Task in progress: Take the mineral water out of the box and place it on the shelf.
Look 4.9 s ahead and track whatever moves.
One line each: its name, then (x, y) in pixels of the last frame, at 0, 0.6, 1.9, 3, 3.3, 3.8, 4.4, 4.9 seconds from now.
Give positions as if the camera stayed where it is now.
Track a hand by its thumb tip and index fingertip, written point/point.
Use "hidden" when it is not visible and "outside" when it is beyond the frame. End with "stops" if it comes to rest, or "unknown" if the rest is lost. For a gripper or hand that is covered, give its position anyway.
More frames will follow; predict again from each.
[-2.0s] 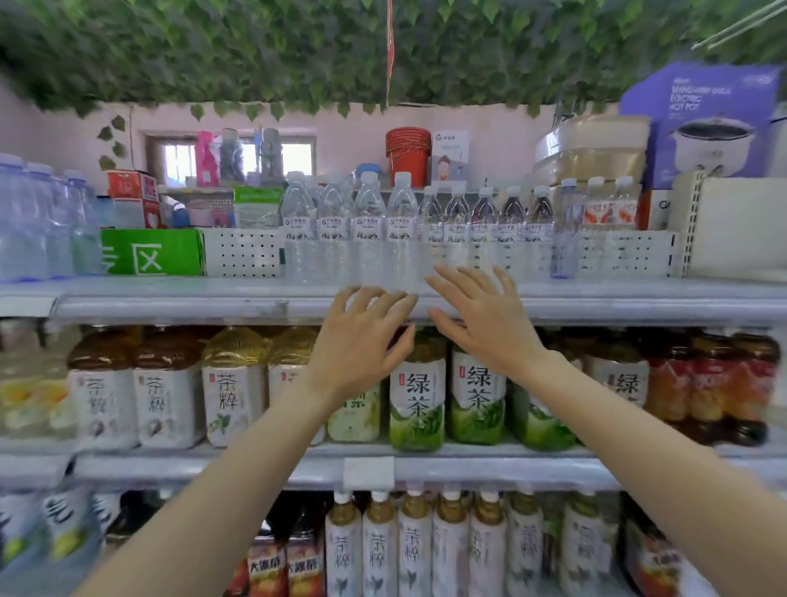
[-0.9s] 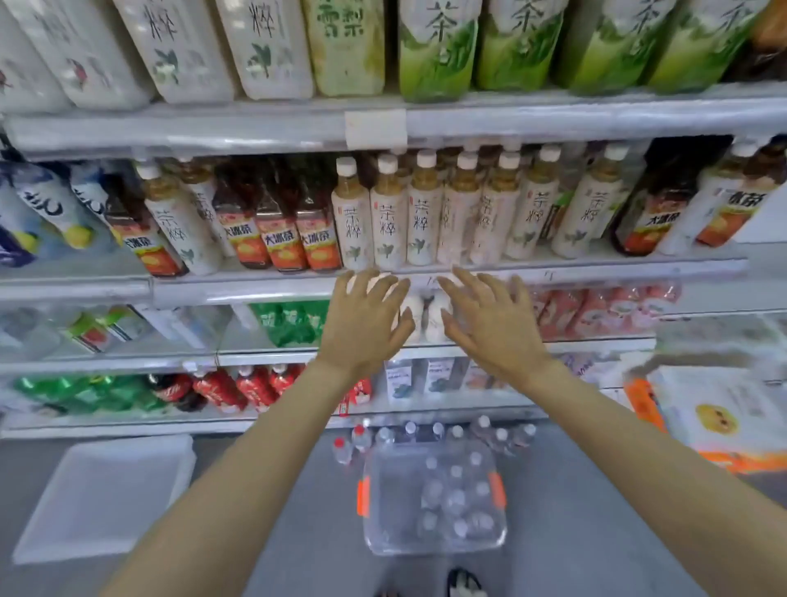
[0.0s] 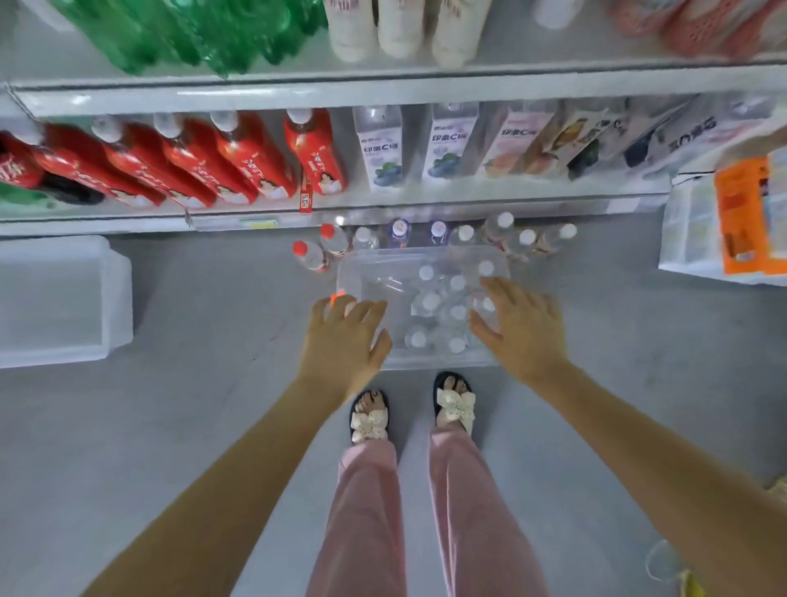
clear water bottle with white label: (417, 336) (417, 336) (390, 303) (373, 280) (354, 252) (196, 58) hidden hidden
clear water bottle with white label: (425, 304) (425, 304) (421, 309) (407, 291) (407, 257) (389, 90) hidden hidden
left hand: (379, 332)/(370, 321) (411, 326)/(410, 309) (395, 305)/(387, 294) (389, 260)/(375, 255) (363, 199)/(365, 208) outside unknown
right hand: (472, 311)/(484, 279) (431, 315)/(440, 289) (423, 321)/(415, 292) (395, 268)/(397, 274) (380, 209)/(385, 224) outside unknown

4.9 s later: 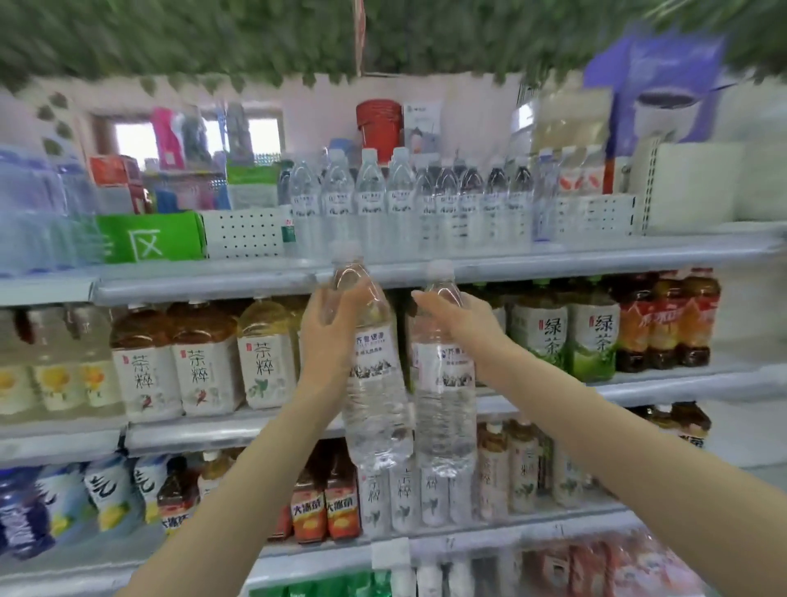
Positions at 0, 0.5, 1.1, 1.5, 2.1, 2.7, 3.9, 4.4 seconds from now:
clear water bottle with white label: (369, 363) (453, 244) (379, 197) (409, 195) (412, 208) (409, 214) (410, 218) (426, 210)
clear water bottle with white label: (443, 369) (613, 234) (521, 175) (527, 153) (454, 188) (441, 189) stops
left hand: (365, 282)/(343, 269) (411, 171)/(383, 175) (327, 154)/(323, 162) (357, 160)/(357, 165) (366, 179)/(364, 183) (363, 189)/(364, 196) (367, 189)/(365, 193) (387, 182)/(382, 190)
right hand: (408, 290)/(419, 301) (487, 198)/(488, 212) (493, 142)/(496, 154) (511, 110)/(515, 118) (425, 166)/(439, 169) (423, 225)/(438, 214) (439, 222)/(423, 181) (437, 197)/(463, 172)

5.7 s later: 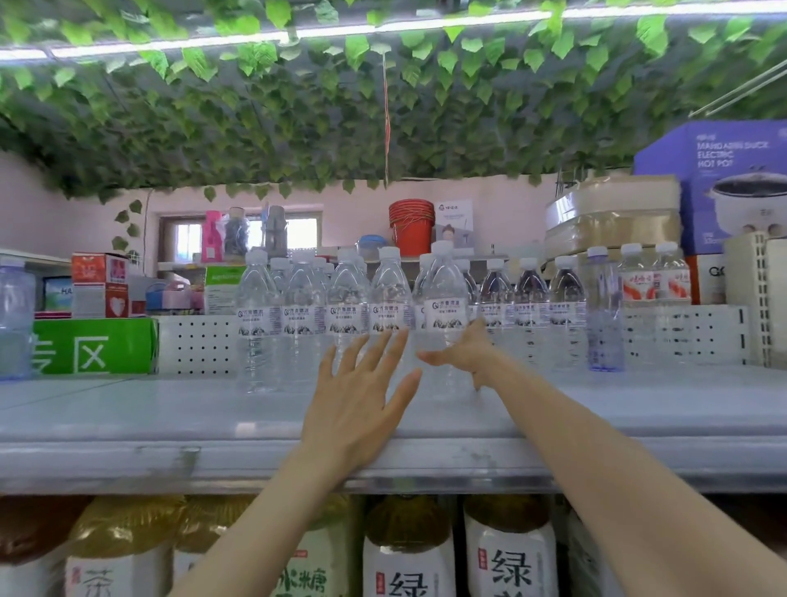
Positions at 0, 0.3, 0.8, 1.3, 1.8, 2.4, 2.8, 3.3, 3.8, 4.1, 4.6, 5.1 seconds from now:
clear water bottle with white label: (445, 320) (441, 319) (431, 317) (431, 319) (427, 319) (427, 319) (427, 319) (427, 319) hidden hidden hidden hidden
left hand: (412, 373)/(402, 317) (412, 375)/(401, 317) (413, 375)/(405, 318) (414, 375)/(405, 320) (416, 375)/(404, 319) (401, 371)/(399, 321) (374, 414)/(373, 370) (330, 585)/(330, 504) outside outside unknown
right hand: (414, 351)/(473, 318) (429, 359)/(467, 323) (413, 357)/(455, 327) (424, 369)/(459, 313) (426, 389)/(429, 291) (419, 351)/(430, 290) (426, 399)/(437, 368) (397, 574)/(408, 514) outside outside unknown

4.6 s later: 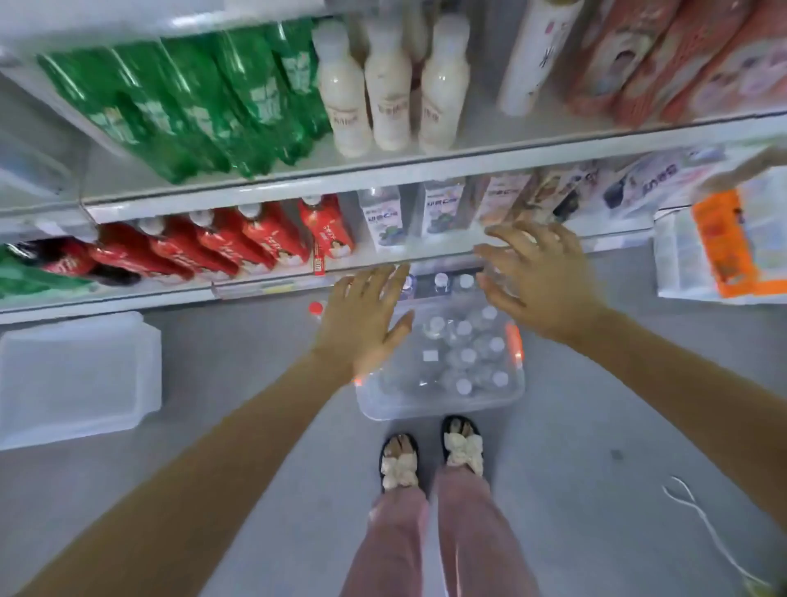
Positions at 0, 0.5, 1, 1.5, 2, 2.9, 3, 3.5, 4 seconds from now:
clear water bottle with white label: (434, 329) (434, 329) (434, 329) (439, 330) (436, 328) (401, 294) (392, 277) (243, 23) hidden
clear water bottle with white label: (460, 331) (460, 331) (460, 331) (453, 331) (451, 330) (442, 285) (443, 269) outside hidden
left hand: (408, 312)/(396, 277) (436, 345)/(426, 324) (441, 344)/(433, 327) (439, 338)/(436, 313) (437, 345)/(437, 318) (394, 262)/(390, 259) (383, 239)/(382, 238) outside unknown
right hand: (483, 270)/(485, 247) (478, 344)/(477, 322) (460, 348)/(460, 335) (457, 335)/(460, 316) (450, 346)/(452, 320) (452, 268)/(454, 268) (452, 249)/(454, 248) outside unknown

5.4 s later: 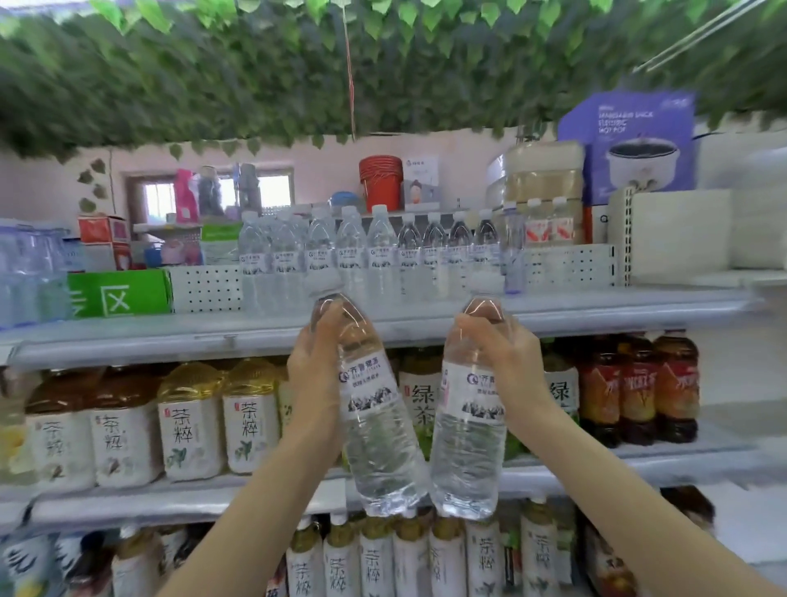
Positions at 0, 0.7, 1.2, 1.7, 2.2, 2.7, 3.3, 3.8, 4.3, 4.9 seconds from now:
clear water bottle with white label: (369, 400) (350, 334) (333, 288) (366, 262) (377, 265) (371, 270) (372, 271) (378, 270) (381, 247) (432, 228)
clear water bottle with white label: (472, 396) (453, 328) (465, 282) (474, 223) (428, 246) (413, 251) stops
left hand: (344, 307)/(352, 316) (320, 256)/(330, 262) (275, 244)/(294, 248) (313, 233)/(327, 236) (334, 231)/(344, 231) (331, 235)/(341, 233) (331, 237)/(342, 237) (342, 229)/(340, 238) (346, 208)/(346, 218) (397, 283)/(384, 259)
right hand: (453, 317)/(453, 319) (455, 265)/(463, 267) (473, 231)/(473, 239) (476, 177)/(476, 184) (415, 221)/(426, 218) (403, 276)/(420, 249) (410, 290)/(429, 241) (411, 282)/(425, 224) (395, 287)/(391, 227) (413, 255)/(435, 239)

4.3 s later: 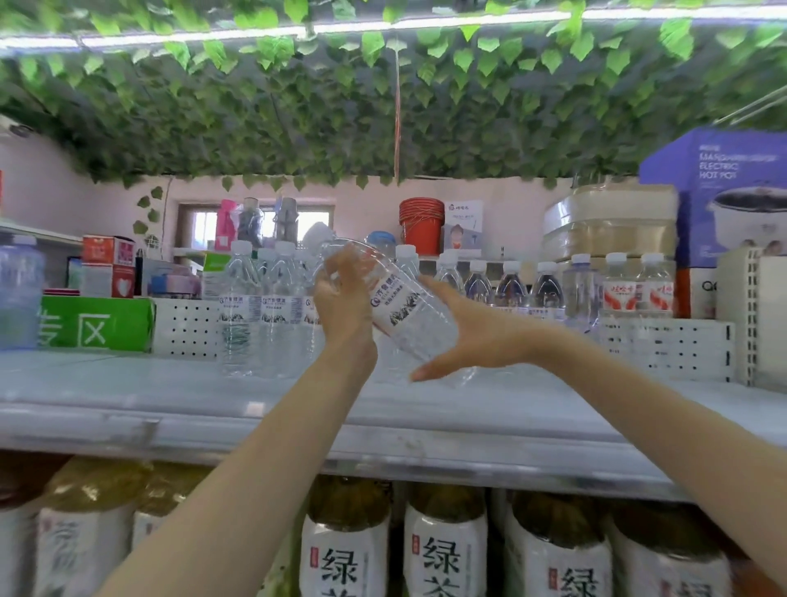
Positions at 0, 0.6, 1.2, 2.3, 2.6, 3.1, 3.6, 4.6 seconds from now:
clear water bottle with white label: (396, 305) (477, 280) (460, 314) (442, 313) (442, 313) (442, 313) (442, 313) hidden
left hand: (347, 242)/(352, 257) (414, 368)/(400, 320) (413, 376)/(405, 325) (409, 370)/(401, 322) (409, 370)/(405, 325) (412, 399)/(400, 365) (341, 552)/(346, 482) outside
right hand: (411, 371)/(415, 275) (445, 317)/(480, 296) (422, 373)/(480, 329) (434, 385)/(441, 289) (428, 373)/(441, 286) (454, 399)/(475, 372) (420, 558)/(453, 513) outside

